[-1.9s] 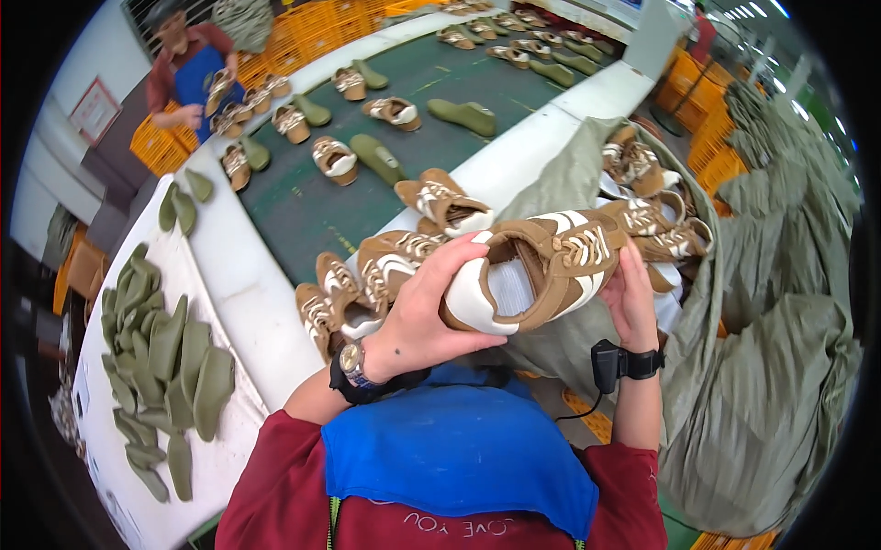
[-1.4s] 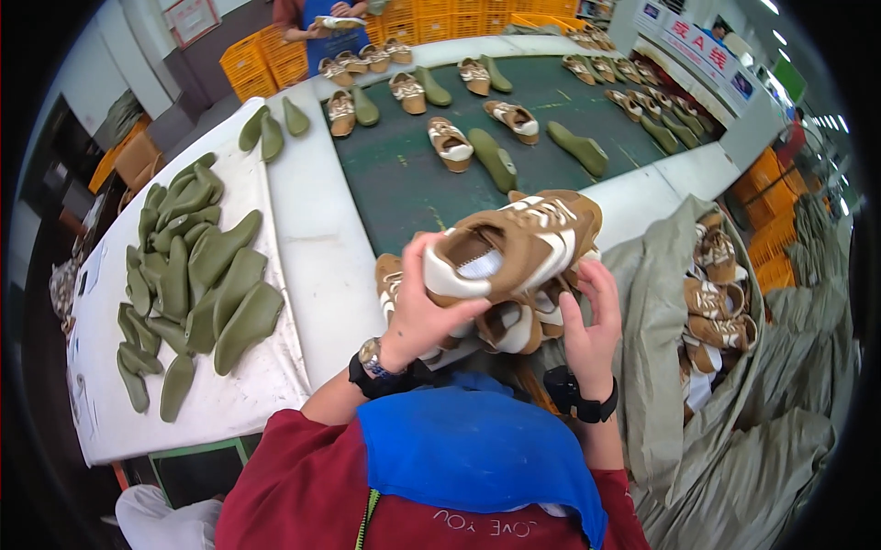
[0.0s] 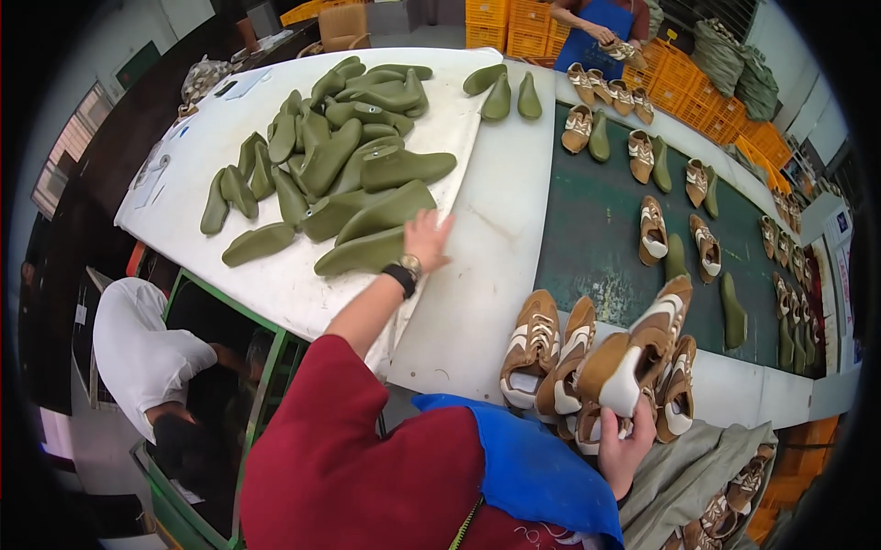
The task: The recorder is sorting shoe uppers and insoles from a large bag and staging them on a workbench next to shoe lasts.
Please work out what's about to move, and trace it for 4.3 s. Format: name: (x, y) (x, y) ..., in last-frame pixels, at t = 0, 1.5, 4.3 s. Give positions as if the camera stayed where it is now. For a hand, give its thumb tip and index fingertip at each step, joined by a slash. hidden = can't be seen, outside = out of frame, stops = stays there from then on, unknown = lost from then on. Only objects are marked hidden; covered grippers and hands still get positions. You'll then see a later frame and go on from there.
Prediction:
brown and white shoe upper: (640, 344) (742, 389) (670, 298)
green shoe last: (385, 213) (632, 234) (648, 261)
left hand: (448, 260)/(448, 222) (651, 268)/(648, 250) (621, 365)/(634, 333)
right hand: (604, 411)/(621, 391) (717, 407)/(724, 410) unknown

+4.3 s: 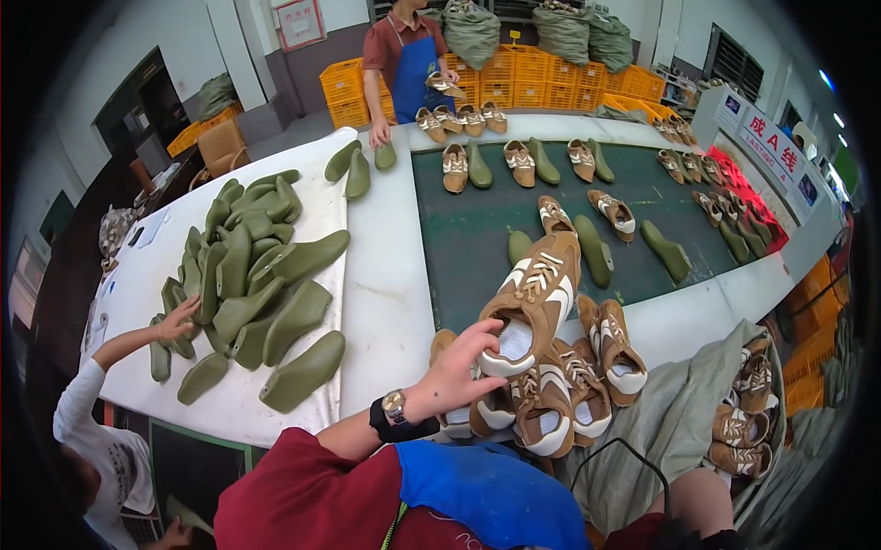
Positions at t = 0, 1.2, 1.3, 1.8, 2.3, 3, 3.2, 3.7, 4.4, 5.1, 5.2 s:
brown and white shoe upper: (530, 302) (502, 244) (515, 249) (469, 254) (480, 228) (502, 225) stops
green shoe last: (296, 319) (296, 319) (296, 319) (296, 319) (296, 319) (307, 309) (326, 304) (391, 300) (455, 285) (480, 274) (480, 274)
left hand: (502, 384)/(497, 352) (492, 298)/(490, 271) (498, 305)/(496, 276) (478, 267)/(469, 252) (474, 251)/(470, 230) (304, 336)/(286, 319) (316, 330)/(304, 307) (388, 288)/(367, 271) (460, 294)/(449, 267) (469, 282)/(463, 262) (470, 291)/(465, 274)

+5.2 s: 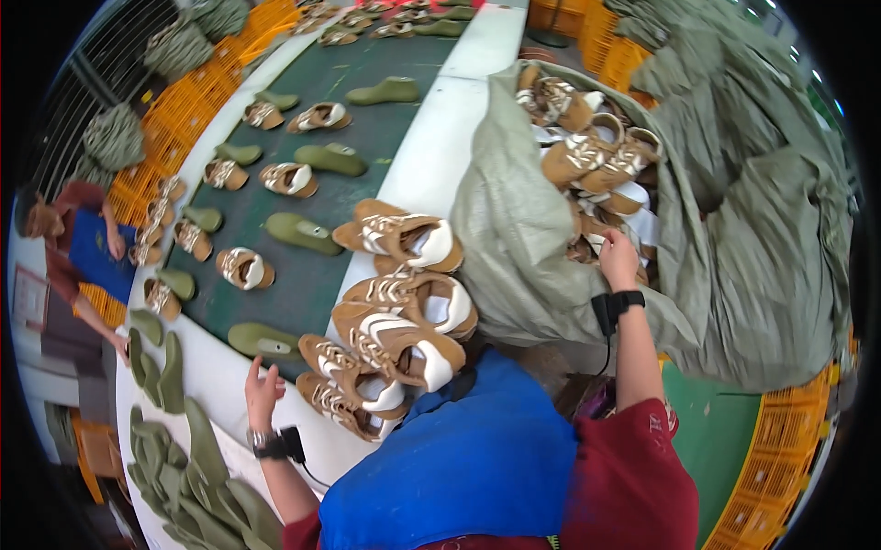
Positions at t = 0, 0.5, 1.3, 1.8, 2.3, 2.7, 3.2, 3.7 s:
brown and white shoe upper: (622, 161) (632, 156) (472, 335) (366, 337) (365, 345) (356, 345) (352, 354) (240, 374)
left hand: (274, 368)/(260, 358) (324, 365)/(308, 337) (324, 365)/(356, 306) (368, 386)/(366, 344) (355, 376)/(331, 351) (334, 377)/(326, 359) (396, 434)/(347, 403) (287, 421)/(255, 417)
right hand: (603, 244)/(604, 238) (609, 176)/(628, 174) (566, 267)/(532, 231) (413, 328)/(399, 286) (382, 346)/(364, 331) (382, 344)/(358, 317) (383, 347)/(362, 323) (509, 260)/(504, 226)

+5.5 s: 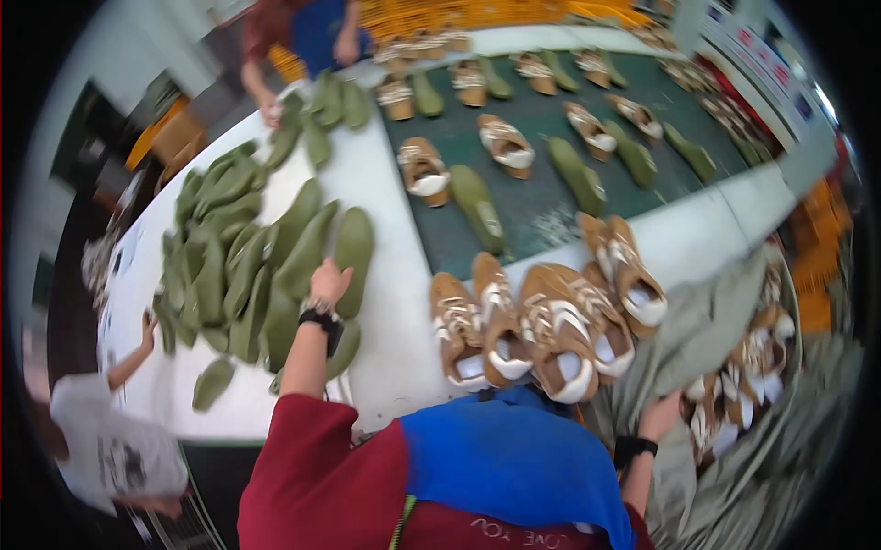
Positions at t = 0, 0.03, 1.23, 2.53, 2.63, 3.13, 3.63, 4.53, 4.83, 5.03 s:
green shoe last: (352, 258) (357, 262) hidden (376, 260) stops
brown and white shoe upper: hidden hidden (745, 381) (585, 271) (584, 273) (590, 268) (616, 300) stops
brown and white shoe upper: hidden hidden (756, 340) (756, 340) (756, 340) (756, 340) (756, 340) (746, 330) (753, 335) (787, 324)
left hand: (351, 272)/(330, 265) (357, 270)/(337, 261) (468, 256)/(473, 211) (569, 307)/(563, 267) (568, 307)/(558, 270) (562, 312)/(552, 276) (545, 352)/(560, 315) (545, 355)/(553, 321) (549, 358)/(559, 327) (544, 346)/(552, 318)
right hand: (661, 400)/(673, 390) (661, 398)/(672, 387) (760, 422)/(755, 417) (589, 381)/(628, 310) (579, 382)/(631, 314) (588, 363)/(611, 326) (677, 350)/(688, 318) (729, 327)/(718, 338) (742, 335)/(735, 338) (775, 350)/(778, 340)

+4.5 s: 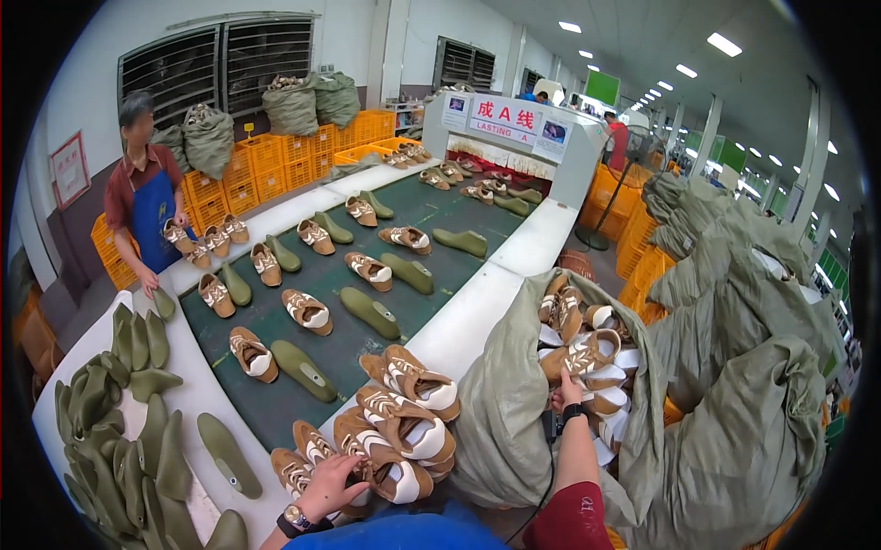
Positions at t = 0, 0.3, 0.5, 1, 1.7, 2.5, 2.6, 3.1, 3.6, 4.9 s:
brown and white shoe upper: (580, 356) (586, 356) (600, 328) (414, 447) (345, 447) (320, 437) (323, 443) (340, 431) (351, 422) (325, 405)
left hand: (368, 484)/(360, 457) (372, 485)/(367, 460) (361, 478)/(355, 455) (340, 464)/(375, 447) (339, 478)/(352, 468) (308, 465)/(295, 424) (307, 471)/(298, 429) (348, 514)/(305, 448) (347, 514)/(309, 464) (232, 456)/(223, 442)
right hand: (560, 367)/(558, 380) (575, 364)/(571, 371) (602, 355)/(601, 345) (464, 379)/(459, 365) (363, 468)/(340, 431) (346, 452)/(339, 425) (352, 448)/(347, 425) (372, 421)/(363, 403) (378, 429)/(368, 413) (352, 477)/(356, 454)

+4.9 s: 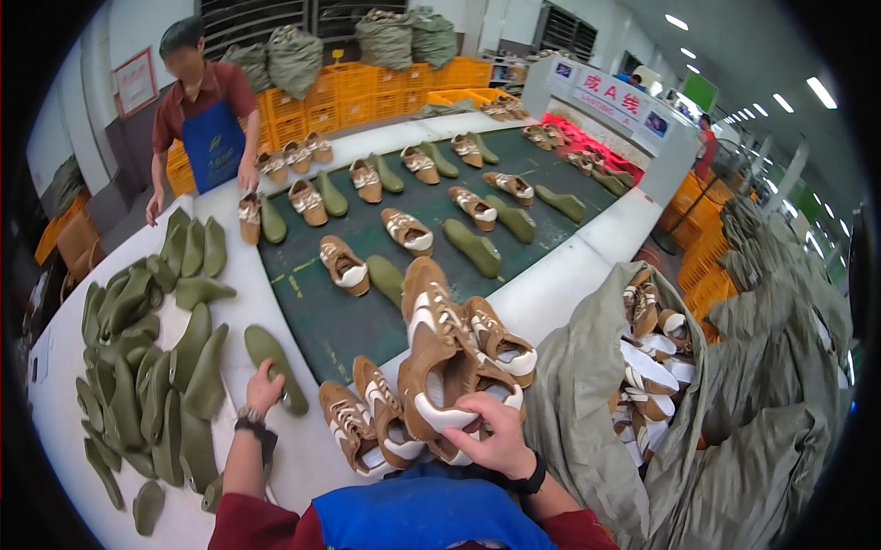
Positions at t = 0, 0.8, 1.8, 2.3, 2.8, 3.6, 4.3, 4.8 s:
green shoe last: (275, 367) (311, 326) (326, 307) stops
brown and white shoe upper: (438, 346) (427, 355) (382, 358) (382, 355) (369, 358) (296, 296) (288, 284) (288, 284)
left hand: (280, 376)/(272, 359) (336, 350)/(320, 316) (393, 428)/(370, 401) (393, 435)/(371, 405) (381, 430)/(359, 400) (315, 315)/(301, 302) (230, 373)/(211, 334) (221, 368)/(221, 366)

